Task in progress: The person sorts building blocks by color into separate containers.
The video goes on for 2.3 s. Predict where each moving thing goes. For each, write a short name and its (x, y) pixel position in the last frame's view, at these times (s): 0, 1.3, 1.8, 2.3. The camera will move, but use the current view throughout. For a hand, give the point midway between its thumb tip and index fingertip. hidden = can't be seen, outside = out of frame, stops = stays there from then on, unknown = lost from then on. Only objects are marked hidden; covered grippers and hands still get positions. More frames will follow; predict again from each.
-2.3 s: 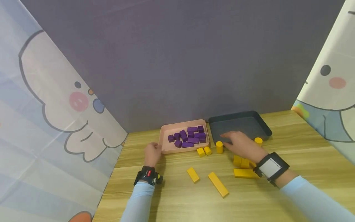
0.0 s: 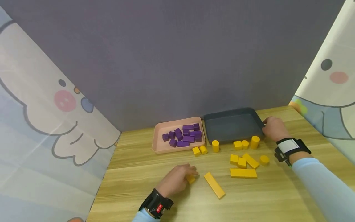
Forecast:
short yellow rectangular block: (190, 178) (191, 172) (197, 135) (216, 123)
left hand: (190, 181) (191, 175) (199, 137) (218, 125)

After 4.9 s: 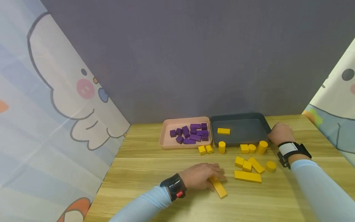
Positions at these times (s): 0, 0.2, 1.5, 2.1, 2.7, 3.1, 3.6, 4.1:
long flat yellow block: (218, 186) (218, 187) (216, 139) (227, 131) (229, 136) stops
left hand: (222, 189) (219, 188) (215, 143) (225, 134) (228, 138) (228, 138) (228, 135) (220, 128)

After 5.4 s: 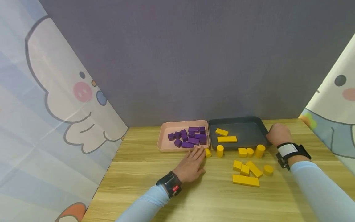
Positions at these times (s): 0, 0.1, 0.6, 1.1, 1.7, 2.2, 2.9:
yellow cube: hidden hidden (200, 159) (199, 153) (221, 126) (227, 130) (231, 131)
left hand: (206, 164) (206, 164) (200, 163) (202, 156) (225, 129) (230, 133) (234, 133)

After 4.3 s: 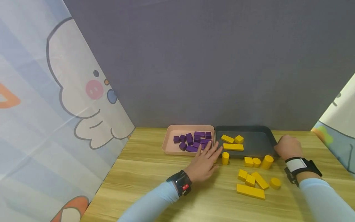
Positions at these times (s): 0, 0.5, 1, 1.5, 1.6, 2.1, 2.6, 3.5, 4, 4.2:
small yellow block: hidden (211, 155) (209, 157) (207, 158) (207, 158) (205, 160) (213, 137) (228, 128) (231, 130) (231, 131)
left hand: (222, 159) (219, 169) (214, 172) (208, 170) (207, 170) (209, 165) (217, 142) (232, 130) (235, 131) (235, 132)

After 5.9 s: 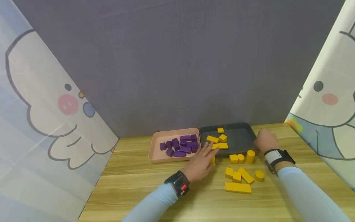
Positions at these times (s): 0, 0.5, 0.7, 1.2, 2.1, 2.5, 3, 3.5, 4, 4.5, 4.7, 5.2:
yellow cylinder: (213, 160) (213, 161) (213, 162) (211, 169) (219, 138) (229, 132) (234, 136) (235, 139) (235, 140) (244, 150) stops
left hand: (219, 159) (218, 163) (217, 165) (215, 172) (225, 141) (234, 134) (239, 137) (238, 141) (238, 142) (227, 132) (217, 136) (218, 158)

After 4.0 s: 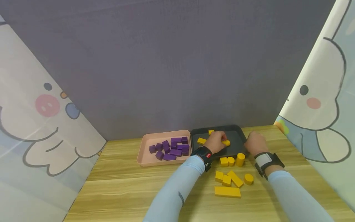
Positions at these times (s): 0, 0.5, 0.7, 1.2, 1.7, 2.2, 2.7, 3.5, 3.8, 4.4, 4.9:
yellow cylinder: (226, 142) (234, 152) stops
yellow cylinder: (240, 159) (240, 159) (240, 159) (240, 159) (240, 159) (240, 159) (240, 159) (242, 161) (241, 162) (228, 147) (227, 139)
left hand: (229, 144) (217, 134) (208, 138) (209, 161) (204, 163) stops
right hand: (252, 147) (253, 147) (253, 147) (253, 147) (254, 146) (254, 148) (245, 148) (242, 164) (241, 165) (229, 149) (230, 139)

